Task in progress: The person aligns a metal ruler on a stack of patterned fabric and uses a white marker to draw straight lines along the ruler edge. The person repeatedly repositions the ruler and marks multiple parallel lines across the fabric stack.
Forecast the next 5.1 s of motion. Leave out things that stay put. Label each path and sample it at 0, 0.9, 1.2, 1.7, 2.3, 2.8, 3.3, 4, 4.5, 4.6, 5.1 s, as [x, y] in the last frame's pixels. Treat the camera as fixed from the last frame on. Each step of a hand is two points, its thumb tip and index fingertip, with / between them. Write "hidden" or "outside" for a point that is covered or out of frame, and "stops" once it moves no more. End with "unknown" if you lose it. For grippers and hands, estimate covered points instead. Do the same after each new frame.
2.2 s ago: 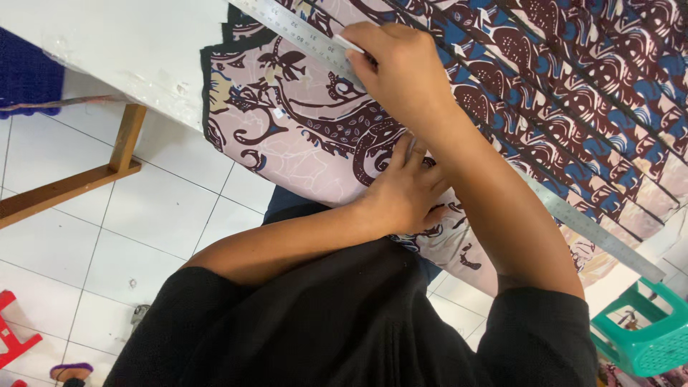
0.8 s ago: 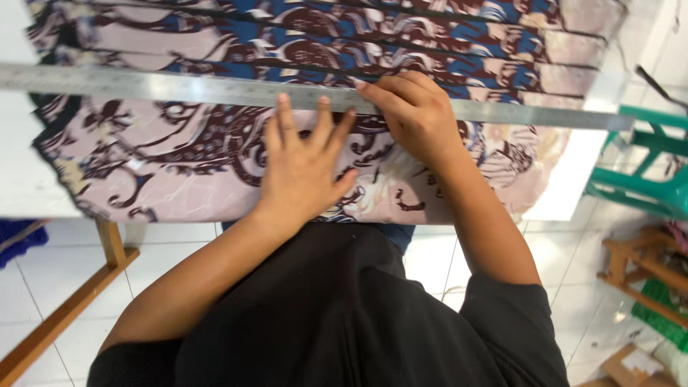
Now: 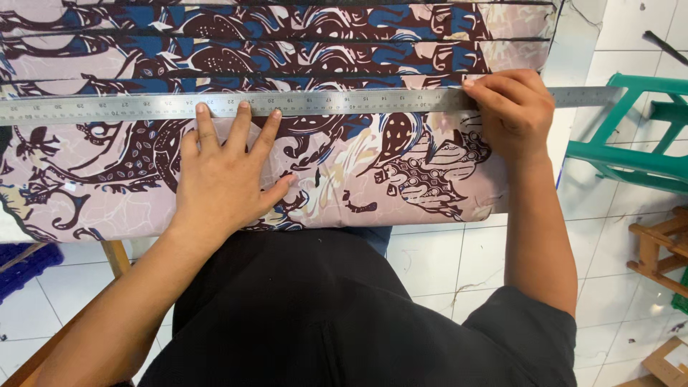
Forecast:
long metal ruler: [275, 103] [282, 107] [277, 114] [245, 110] [163, 105] [154, 90] [190, 88] [243, 88] [240, 91] [241, 91] [247, 90]
white tailor's chalk: [467, 81] [626, 114] [498, 157] [397, 149] [400, 128] [394, 127] [395, 127] [398, 121] stops
left hand: [290, 178]/[275, 113] [297, 179]/[281, 118] [290, 174]/[277, 125] [206, 161]/[143, 112] [3, 120]/outside outside [53, 126]/[7, 95] [83, 134]/[31, 99] stops
right hand: [483, 89]/[468, 85] [615, 118]/[641, 108] [498, 158]/[503, 153] [401, 152]/[400, 145] [402, 135]/[405, 124] [394, 127]/[400, 115] [395, 127]/[398, 121] [400, 121]/[402, 118] [400, 121]/[403, 113] [400, 120]/[403, 114] [401, 118]/[402, 106]

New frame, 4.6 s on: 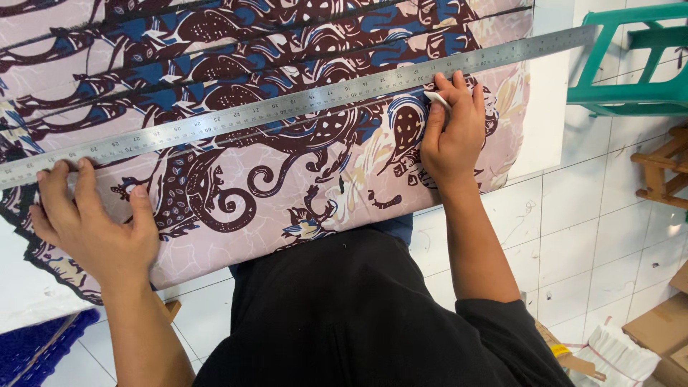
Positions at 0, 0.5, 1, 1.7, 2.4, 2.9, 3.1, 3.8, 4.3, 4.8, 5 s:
long metal ruler: [281, 108] [288, 105] [295, 102] [298, 101] [288, 102] [275, 99] [233, 111] [217, 111] [229, 111] [235, 106] [239, 106]
left hand: [140, 187]/[88, 165] [140, 186]/[86, 166] [137, 187]/[82, 168] [137, 191]/[84, 167] [135, 184]/[84, 165] [129, 182]/[78, 159] [126, 182]/[67, 157] [129, 183]/[72, 157] [131, 182]/[77, 156] stops
right hand: [438, 100]/[440, 93] [441, 97]/[439, 85] [440, 97]/[439, 85] [440, 97]/[438, 90] [441, 96]/[443, 88] [442, 94]/[443, 77] [441, 96]/[441, 77] [447, 94]/[445, 83] [444, 93]/[446, 81] [442, 91]/[444, 82] [443, 91]/[447, 75]

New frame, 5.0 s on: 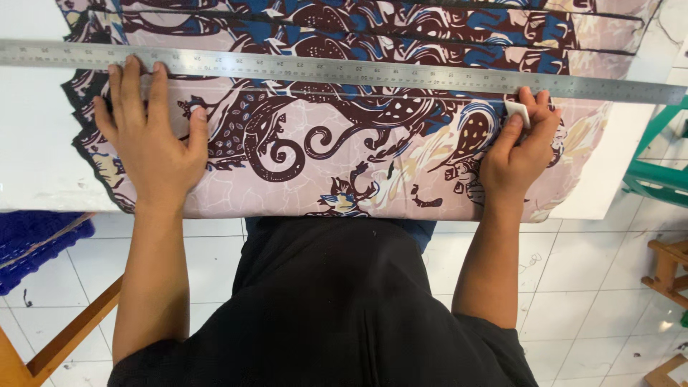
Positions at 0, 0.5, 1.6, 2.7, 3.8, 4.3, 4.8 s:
long metal ruler: [325, 71] [335, 68] [321, 64] [306, 63] [339, 66] stops
white tailor's chalk: [517, 113] [519, 109] [520, 107] [399, 103] [408, 105] stops
left hand: [199, 112]/[160, 73] [198, 112]/[160, 74] [200, 105]/[157, 63] [300, 126]/[259, 69] stops
right hand: [520, 116]/[528, 102] [522, 112]/[528, 100] [523, 111]/[530, 98] [403, 106]/[403, 95] [408, 108]/[408, 83] [408, 106]/[410, 95] [407, 106]/[407, 98]

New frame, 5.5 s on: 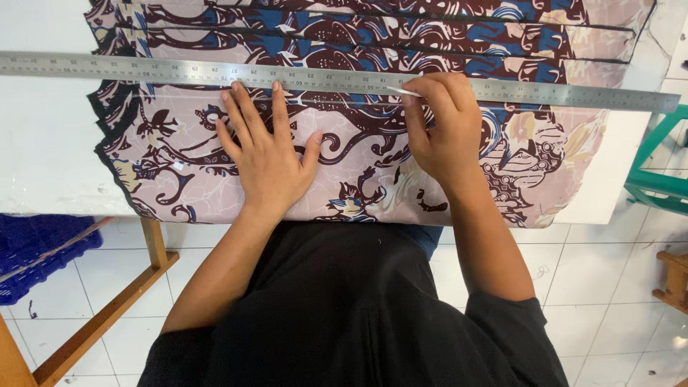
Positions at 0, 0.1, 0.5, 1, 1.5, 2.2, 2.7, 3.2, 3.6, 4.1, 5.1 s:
long metal ruler: [344, 81] [343, 82] [342, 83] [341, 82] [335, 82] [310, 84] [289, 95] [263, 93] [305, 96] [332, 95] [363, 103]
white tailor's chalk: [402, 91] [395, 90] [370, 113] [372, 110] [368, 69] [316, 73] [160, 69] [227, 73] [282, 77] [329, 80] [584, 109]
left hand: [318, 134]/[274, 86] [317, 134]/[273, 85] [315, 134]/[271, 85] [314, 134]/[270, 86] [316, 133]/[278, 84] [312, 136]/[252, 92] [292, 142]/[242, 98] [286, 141]/[229, 96] [288, 114]/[236, 95] [295, 104]/[242, 92] [310, 114]/[262, 108]
right hand: [407, 97]/[410, 90] [396, 96]/[398, 89] [374, 115]/[374, 108] [375, 110]/[377, 104] [377, 69]/[376, 60] [323, 77]/[318, 64] [168, 75]/[153, 61] [161, 5]/outside [296, 78]/[281, 64] [348, 87]/[330, 77] [597, 115]/[595, 112]

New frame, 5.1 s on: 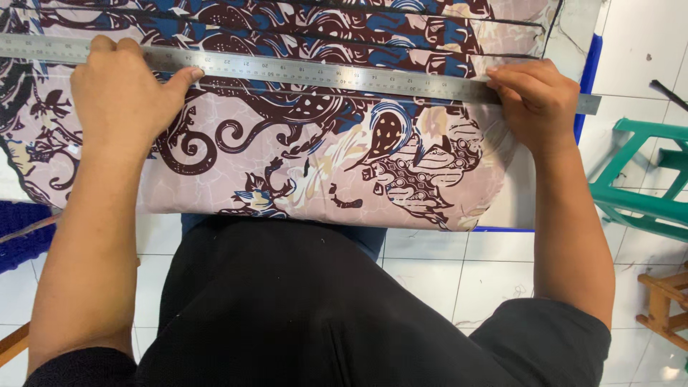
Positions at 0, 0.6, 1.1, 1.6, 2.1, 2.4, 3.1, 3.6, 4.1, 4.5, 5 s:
long metal ruler: [258, 69] [254, 72] [235, 78] [226, 73] [235, 65] [238, 63] [245, 58] [239, 58] [240, 57] [224, 53] [206, 55]
white tailor's chalk: [487, 75] [609, 94] [401, 146] [365, 116] [373, 108] [377, 95] [382, 90] stops
left hand: [194, 75]/[137, 64] [175, 85]/[121, 72] [132, 114]/[93, 81] [139, 110]/[101, 79] [148, 105]/[105, 68] [153, 104]/[106, 63] [158, 104]/[111, 61] [158, 100]/[113, 63] [159, 101]/[116, 65] [152, 95]/[108, 59] [143, 97]/[89, 56]
right hand: [503, 82]/[495, 77] [598, 99]/[617, 88] [394, 147]/[397, 136] [374, 126]/[368, 102] [377, 114]/[372, 95] [381, 104]/[376, 82] [386, 97]/[380, 77] [387, 101]/[380, 81] [385, 91]/[380, 78] [382, 87]/[378, 77] [380, 92]/[374, 79]

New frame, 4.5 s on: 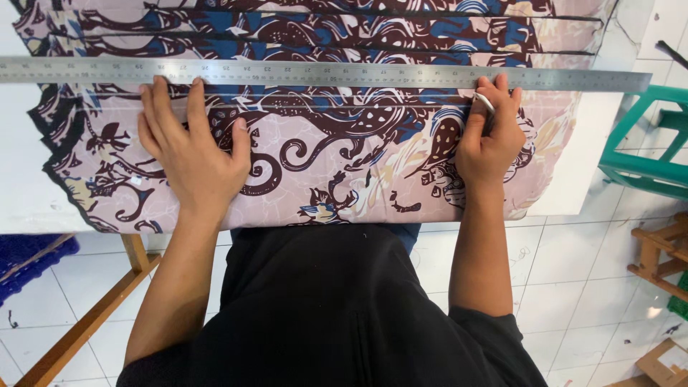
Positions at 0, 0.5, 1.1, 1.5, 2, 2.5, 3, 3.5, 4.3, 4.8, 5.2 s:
long metal ruler: [320, 74] [299, 77] [282, 81] [293, 82] [294, 82] [296, 80] [297, 80] [316, 77] [317, 76] [310, 69] [313, 71]
left hand: [240, 122]/[195, 88] [233, 126]/[179, 88] [229, 133]/[175, 92] [231, 132]/[177, 91] [232, 130]/[178, 90] [232, 128]/[179, 89] [233, 127]/[178, 87] [237, 122]/[185, 83] [245, 122]/[189, 79] [331, 134]/[301, 76] [331, 135]/[301, 77]

